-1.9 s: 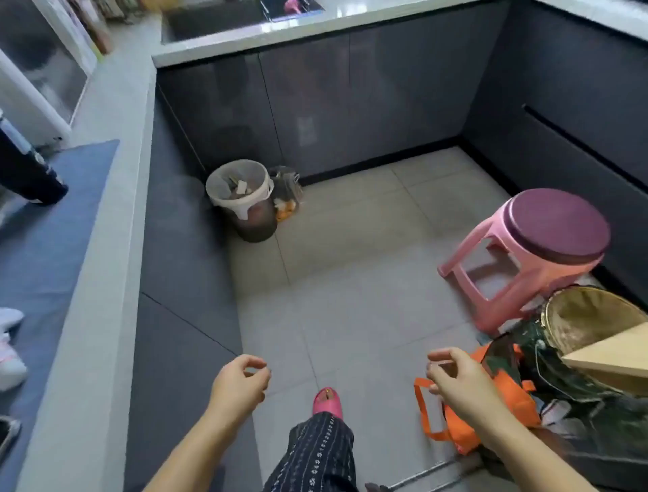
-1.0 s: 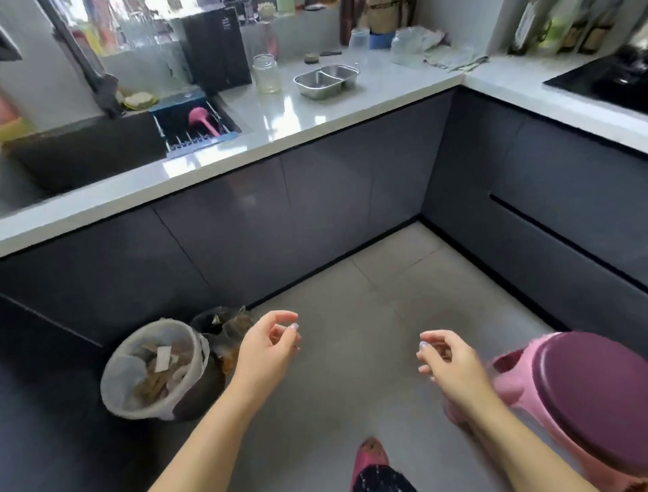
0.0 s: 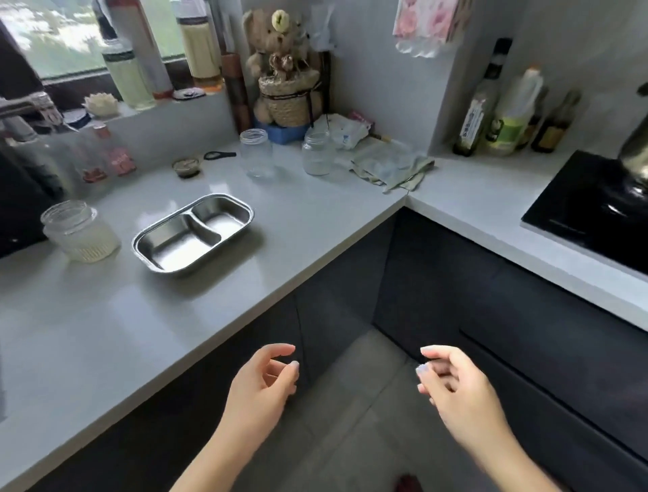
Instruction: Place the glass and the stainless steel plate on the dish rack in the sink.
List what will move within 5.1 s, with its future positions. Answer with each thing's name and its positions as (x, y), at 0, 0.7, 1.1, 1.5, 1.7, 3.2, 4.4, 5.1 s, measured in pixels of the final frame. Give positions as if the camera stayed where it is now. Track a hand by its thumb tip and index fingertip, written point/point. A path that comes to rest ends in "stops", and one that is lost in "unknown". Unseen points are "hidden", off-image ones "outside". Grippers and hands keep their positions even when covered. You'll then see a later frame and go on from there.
small clear ribbed glass jar: (256, 153) (256, 153) (256, 153) (256, 154) (263, 150) outside outside outside
wide clear ribbed glass jar: (318, 152) (318, 152) (318, 152) (318, 156) (316, 152) outside outside outside
left hand: (295, 363)/(301, 351) (323, 206)/(313, 196) (287, 168)/(253, 160) (277, 160)/(237, 155) (284, 159)/(252, 151) outside outside outside
right hand: (416, 367)/(416, 356) (367, 198)/(367, 189) (331, 163)/(337, 145) (313, 174)/(320, 147) (312, 172)/(314, 146) outside outside outside

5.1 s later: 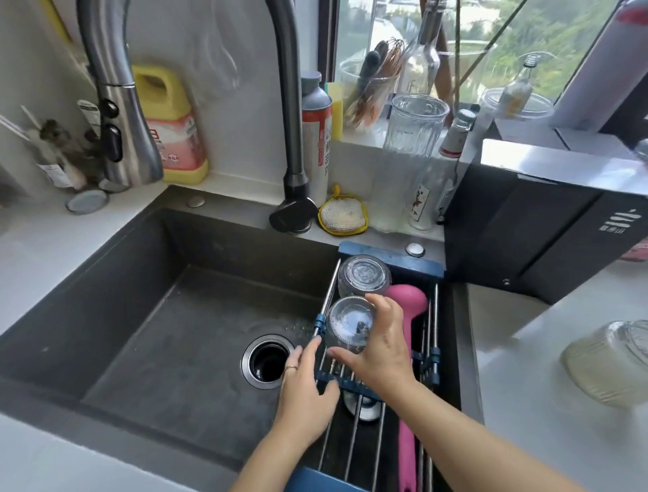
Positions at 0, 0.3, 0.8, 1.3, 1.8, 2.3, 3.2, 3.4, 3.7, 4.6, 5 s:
yellowish ribbed glass jar: (610, 363) (610, 363) (618, 361) (628, 395) (337, 412) (342, 378) (355, 390) (355, 390) (355, 390) hidden hidden
divided stainless steel plate: outside outside outside outside outside outside outside outside (503, 384) (345, 299) hidden
left hand: (333, 376)/(319, 331) (405, 372)/(386, 320) (646, 412)/(569, 326) outside/(615, 370) (357, 426)/(306, 362) (366, 396)/(334, 336) outside outside (534, 463)/(520, 439) (361, 370)/(292, 324) unknown
right hand: (327, 350)/(362, 293) (423, 364)/(463, 320) outside outside (436, 431)/(451, 395) (433, 406)/(444, 374) outside outside outside (391, 322)/(386, 318) (461, 329)/(466, 312)

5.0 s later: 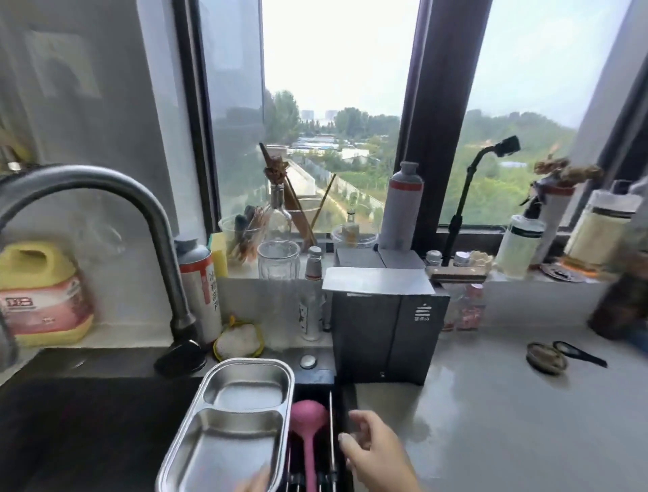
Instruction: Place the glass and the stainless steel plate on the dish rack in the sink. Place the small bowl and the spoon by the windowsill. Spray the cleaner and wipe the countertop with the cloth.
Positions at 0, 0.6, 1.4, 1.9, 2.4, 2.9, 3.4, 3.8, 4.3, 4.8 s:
small gold-rimmed glass bowl: (546, 358) (546, 358) (548, 359) (548, 355) (398, 241) (365, 250) stops
small black spoon: (579, 353) (579, 353) (580, 353) (576, 347) (466, 244) (400, 255) (404, 259) stops
right hand: (338, 437)/(342, 417) (639, 469)/(636, 457) (592, 357)/(593, 347) (588, 354)/(595, 359) (475, 241)/(480, 245) (408, 244)/(411, 248) (568, 345)/(562, 348) outside outside outside

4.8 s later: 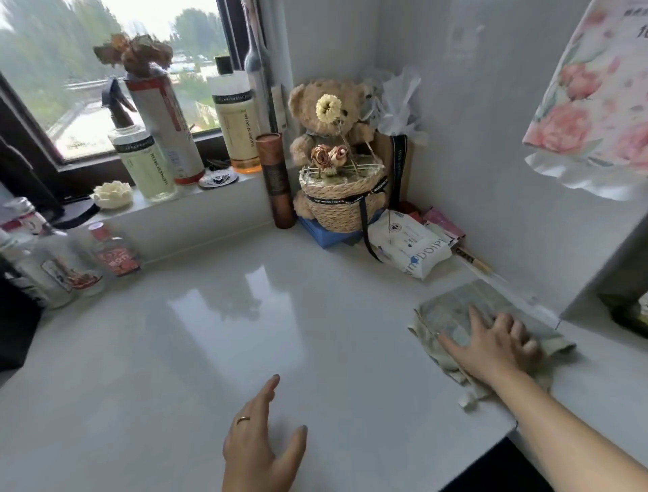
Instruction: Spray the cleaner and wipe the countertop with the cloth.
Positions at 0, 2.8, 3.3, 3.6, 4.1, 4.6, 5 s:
gray-green cloth: (486, 337) (149, 365) (151, 367) (96, 397) (92, 442) (8, 459) (8, 459)
spray bottle with black trigger: (143, 161) (258, 352) (276, 384) (199, 412) (157, 459) (171, 458) (168, 466)
left hand: (308, 433)/(281, 370) (236, 379)/(204, 330) (190, 362)/(180, 348) (94, 376)/(110, 377) (125, 432)/(55, 388) (121, 427)/(87, 382) (146, 428)/(121, 380)
right hand: (439, 329)/(471, 303) (253, 337)/(250, 295) (257, 355)/(251, 304) (190, 407)/(154, 373) (144, 462)/(99, 431) (151, 461)/(119, 433) (141, 466)/(117, 439)

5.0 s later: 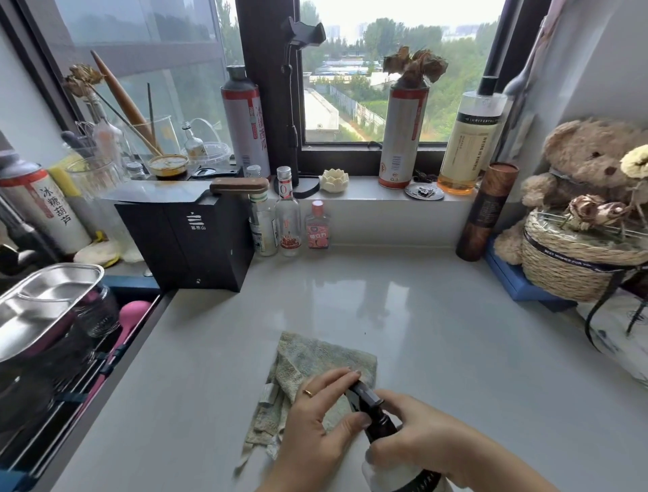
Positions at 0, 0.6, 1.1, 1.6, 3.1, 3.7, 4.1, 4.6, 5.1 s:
gray-green cloth: (309, 391) (309, 391) (309, 391) hidden (479, 349) (371, 330) (387, 293) (408, 272) (359, 264)
spray bottle with black trigger: (403, 472) (402, 456) (401, 224) (367, 176) (369, 161) stops
left hand: (371, 416)/(357, 359) (339, 396)/(326, 361) (315, 333)/(299, 302) (343, 236)/(327, 211) (339, 382)/(340, 355) (290, 375)/(287, 353) (289, 362)/(271, 342) (332, 318)/(319, 293) (335, 313)/(308, 283)
right hand: (368, 451)/(343, 410) (385, 444)/(355, 399) (387, 176)/(407, 144) (360, 126)/(376, 104) (441, 352)/(445, 320) (344, 340)/(353, 308) (373, 290)/(382, 276) (430, 253)/(431, 266) (345, 263)/(352, 256)

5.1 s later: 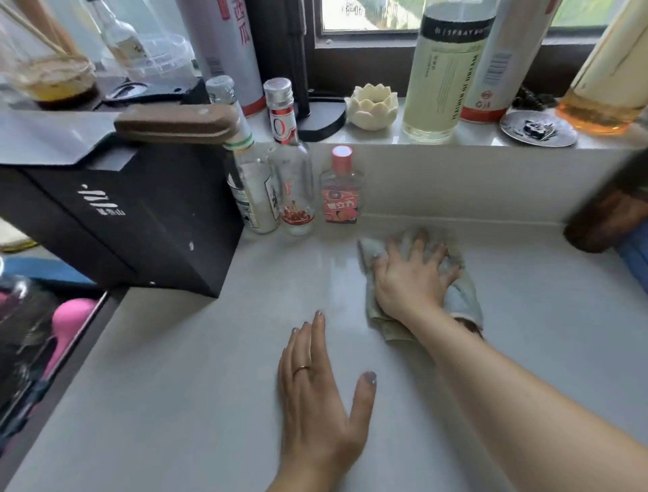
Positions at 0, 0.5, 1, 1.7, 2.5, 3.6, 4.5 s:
gray-green cloth: (420, 284) (308, 297) (300, 310) (612, 463) outside outside outside
left hand: (371, 377)/(323, 313) (321, 369)/(279, 315) (272, 380)/(225, 332) outside/(340, 396) outside outside outside
right hand: (382, 252)/(392, 236) (256, 287)/(257, 267) (253, 335)/(241, 294) (529, 422)/(534, 376) outside outside outside

